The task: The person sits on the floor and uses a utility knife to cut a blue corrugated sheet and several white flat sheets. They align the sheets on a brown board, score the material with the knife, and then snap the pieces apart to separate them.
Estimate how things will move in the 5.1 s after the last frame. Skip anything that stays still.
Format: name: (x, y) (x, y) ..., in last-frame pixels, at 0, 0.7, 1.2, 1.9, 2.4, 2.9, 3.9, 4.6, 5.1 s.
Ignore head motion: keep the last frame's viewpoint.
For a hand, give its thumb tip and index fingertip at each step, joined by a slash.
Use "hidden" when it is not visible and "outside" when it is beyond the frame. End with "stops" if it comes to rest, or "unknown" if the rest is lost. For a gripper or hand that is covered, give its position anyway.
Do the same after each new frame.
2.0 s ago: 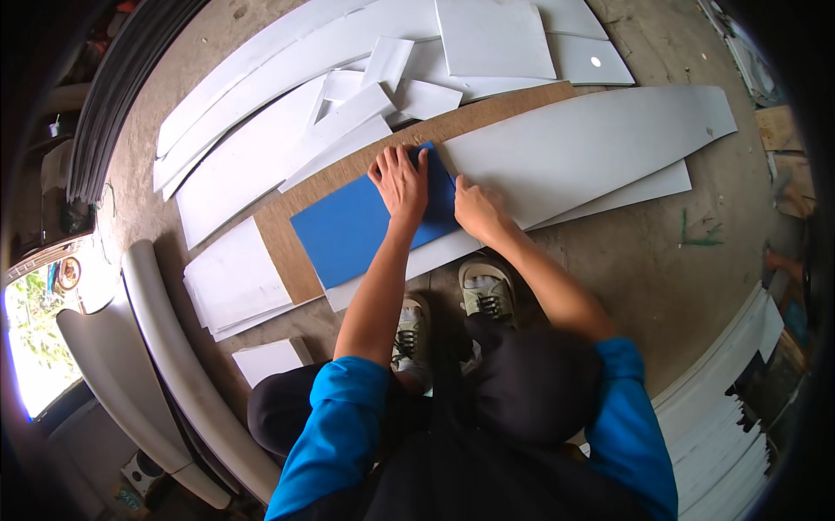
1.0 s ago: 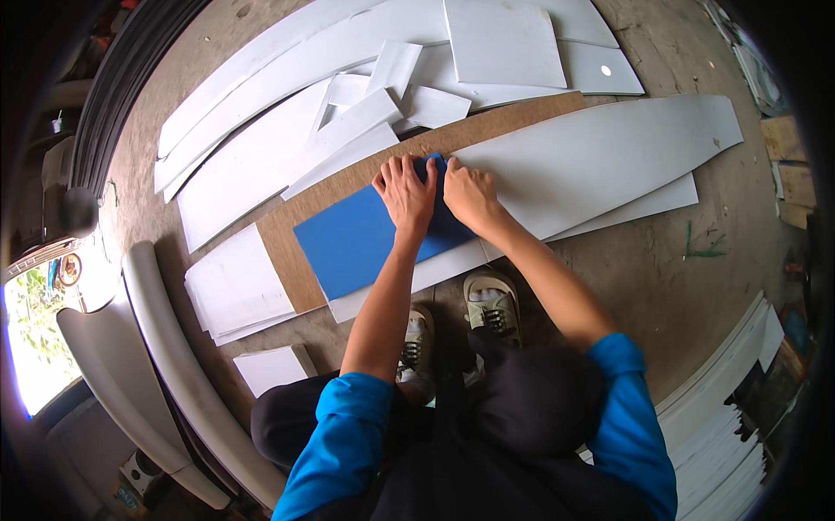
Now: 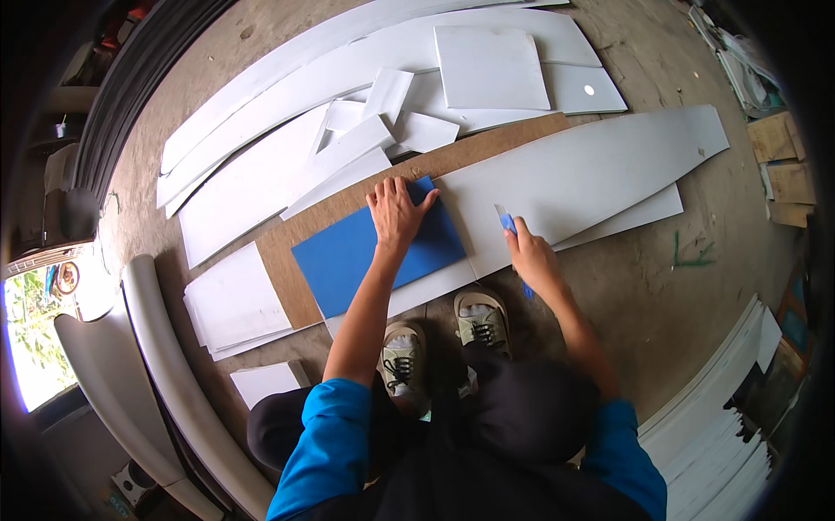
blue corrugated sheet: (363, 254) (376, 242) (330, 201) (342, 213) (316, 221) (382, 270) stops
blue utility knife: (509, 225) (538, 154) (508, 81) (537, 229) (488, 177) (483, 100) (485, 215) (476, 222) (479, 218)
long white sheet: (574, 180) (599, 162) (606, 55) (616, 69) (590, 103) (574, 92) (585, 63) (584, 67) (590, 64)
short white rectangular sheet: (420, 289) (400, 283) (316, 170) (315, 197) (294, 211) (299, 213) (328, 218) stops
left hand: (434, 193)/(405, 186) (437, 223)/(421, 174) (439, 206)/(424, 164) (431, 221)/(428, 187) (387, 203)/(408, 189) (403, 190)/(395, 160) (427, 186)/(424, 162) (428, 190)/(428, 168) (428, 190)/(426, 170)
right hand: (507, 233)/(514, 229) (536, 164)/(537, 168) (511, 88)/(511, 79) (542, 259)/(539, 227) (488, 206)/(497, 200) (478, 127)/(482, 128) (486, 248)/(500, 239) (476, 256)/(494, 245) (480, 251)/(497, 237)

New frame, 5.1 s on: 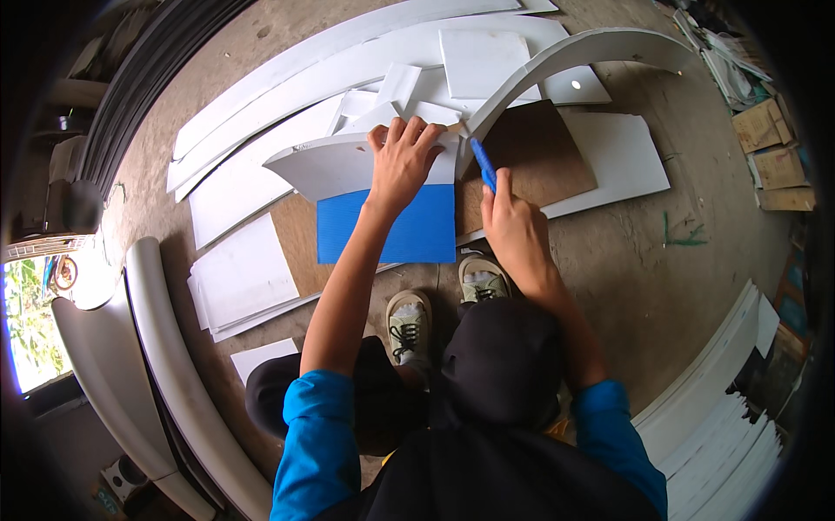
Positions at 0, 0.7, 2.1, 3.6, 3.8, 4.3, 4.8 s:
blue utility knife: (484, 164) (478, 172) (443, 143) (435, 144) (432, 145) (436, 148) (444, 165)
long white sheet: (570, 51) (566, 57) (562, 69) (538, 77) (536, 78) (548, 69) (554, 71)
short white rectangular sheet: (355, 163) (352, 162) (341, 184) (337, 169) (335, 171) (334, 160) (339, 160)
left hand: (439, 150)/(437, 131) (434, 148)/(436, 127) (427, 135)/(419, 118) (431, 119)/(417, 117) (432, 120)/(418, 116) (430, 122)/(416, 111) (439, 138)/(422, 126)
right hand: (486, 192)/(500, 181) (480, 201)/(494, 187) (451, 167)/(458, 161) (440, 159)/(448, 160) (442, 158)/(444, 159) (437, 162)/(450, 165) (447, 184)/(457, 184)

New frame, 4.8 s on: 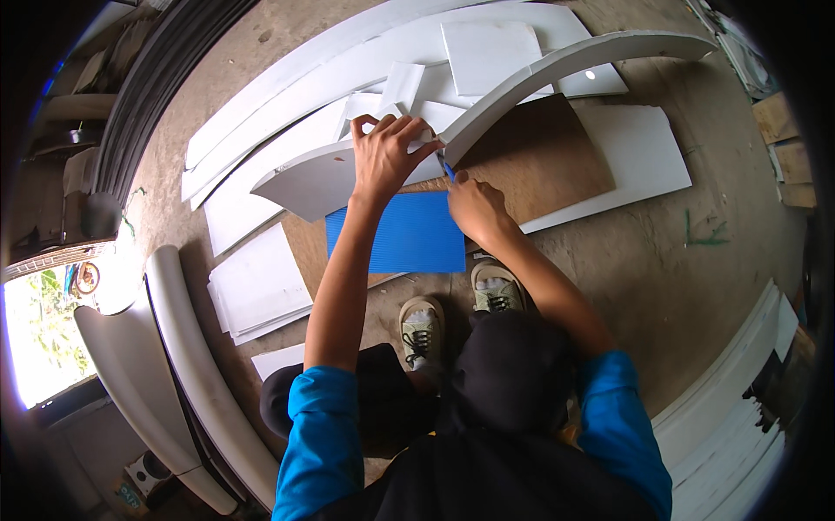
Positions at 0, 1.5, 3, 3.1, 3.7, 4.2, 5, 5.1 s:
blue corrugated sheet: (398, 233) (398, 233) (398, 233) (398, 233) (393, 232) (244, 255) (389, 214) (395, 209)
blue utility knife: (449, 171) (452, 175) (536, 154) (540, 155) (535, 189) (511, 188) (469, 158) (468, 161)
long white sheet: (561, 64) (566, 61) (526, 62) stops
short white rectangular sheet: (337, 176) (345, 181) (419, 137) (426, 140) (441, 169) (390, 190) (433, 175) (442, 173)
left hand: (440, 145)/(421, 134) (445, 150)/(430, 138) (300, 232)/(292, 230) (316, 238)/(305, 236) (340, 226)/(324, 235) (210, 286)/(208, 284) (338, 201)/(322, 199) (366, 216)/(343, 206)
right hand: (453, 190)/(464, 190) (456, 194)/(465, 181) (515, 137)/(520, 138) (516, 143)/(520, 143) (516, 179)/(527, 179) (494, 187)/(501, 186) (455, 173)/(464, 166) (454, 180)/(461, 169)

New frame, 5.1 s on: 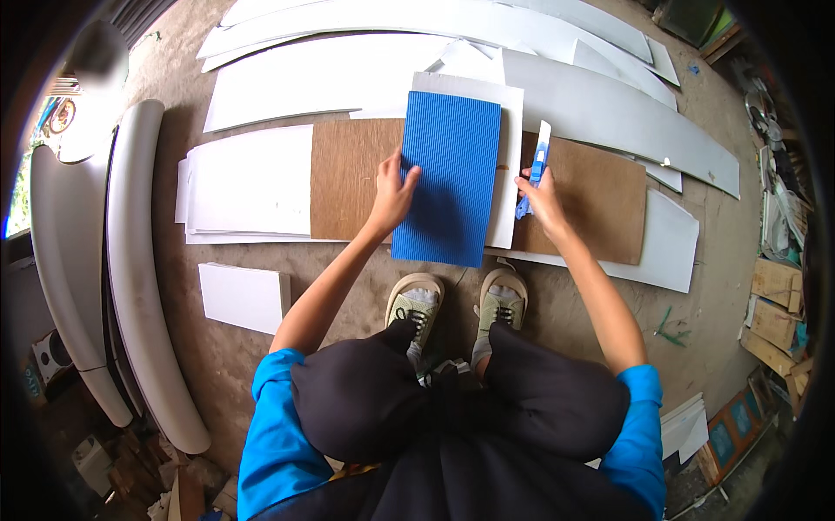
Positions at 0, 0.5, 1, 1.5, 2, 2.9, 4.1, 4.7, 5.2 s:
blue corrugated sheet: (446, 177) (437, 173) (434, 191) (452, 212) (451, 192) (448, 202) (445, 208) (444, 209) (453, 207)
blue utility knife: (536, 169) (582, 160) (556, 200) (560, 204) (555, 177) (561, 178) stops
short white rectangular sheet: (509, 167) (491, 216) (452, 244) (442, 150) (442, 150) (445, 231) (447, 224) (446, 226) (445, 234)
left hand: (413, 168)/(387, 145) (373, 176)/(340, 157) (376, 198)/(342, 176) (387, 227)/(353, 192) (389, 209)/(356, 175) (386, 218)/(355, 166) (378, 228)/(352, 170) (383, 222)/(355, 167) (388, 225)/(356, 171)
right hand: (514, 179)/(524, 172) (554, 167)/(565, 159) (532, 206)/(542, 196) (535, 212)/(546, 199) (527, 190)/(540, 178) (530, 192)/(548, 187) stops

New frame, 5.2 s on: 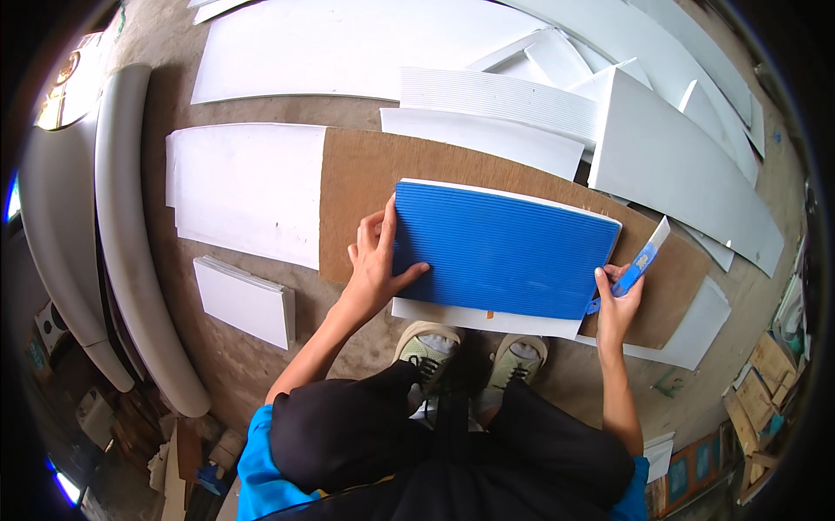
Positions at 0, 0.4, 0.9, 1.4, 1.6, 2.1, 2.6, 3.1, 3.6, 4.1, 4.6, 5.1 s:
blue utility knife: (637, 267) (636, 254) (641, 236) (634, 249) (631, 251) (628, 240) (625, 244) (620, 238) (645, 284) (610, 284) (604, 233) (611, 240)
short white rectangular sheet: (489, 317) (490, 319) (487, 318) (487, 318) (487, 318) (487, 318) (501, 316) (518, 327) (520, 335) (550, 335) stops
left hand: (423, 270)/(391, 198) (427, 256)/(400, 206) (417, 241)/(409, 206) (425, 251)/(403, 214) (425, 254)/(401, 216) (464, 202)/(451, 161) (567, 236)/(561, 188) (584, 249)/(600, 224) (560, 274)/(593, 228) (563, 281)/(593, 234) (580, 270)/(587, 229) (583, 272)/(588, 229)
right hand: (601, 270)/(620, 265) (603, 257)/(620, 252) (608, 240)/(625, 235) (597, 249)/(619, 244) (596, 249)/(616, 245) (590, 247)/(613, 246) (588, 250)/(610, 250) (593, 247)/(612, 246) (637, 300)/(623, 295) (604, 294)/(591, 300) (598, 252)/(605, 248) (607, 258)/(615, 241)

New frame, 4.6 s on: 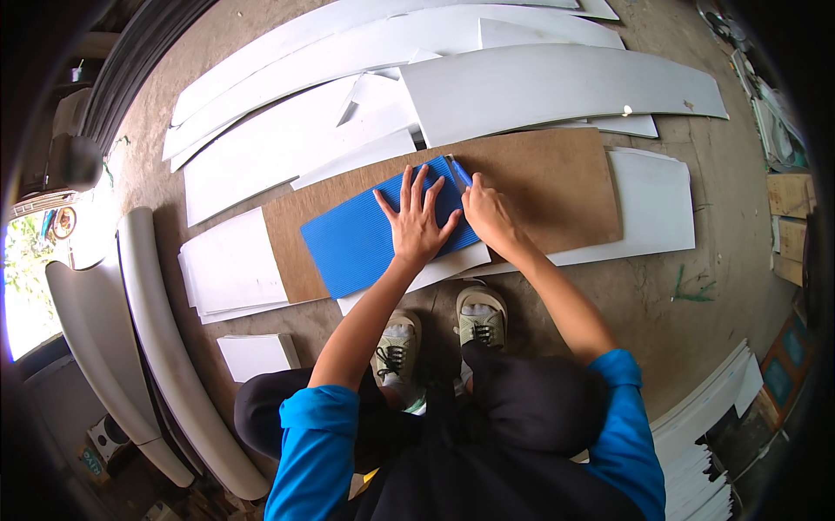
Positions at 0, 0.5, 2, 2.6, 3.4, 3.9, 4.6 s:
blue utility knife: (463, 175) (475, 177) (480, 184) (454, 162) (453, 162) (450, 161) (488, 253)
right hand: (467, 191)/(477, 186) (478, 190)/(484, 176) (485, 203)/(491, 186) (457, 184)/(465, 181) (459, 179)/(462, 165) (454, 177)/(459, 171) (494, 265)/(498, 260)

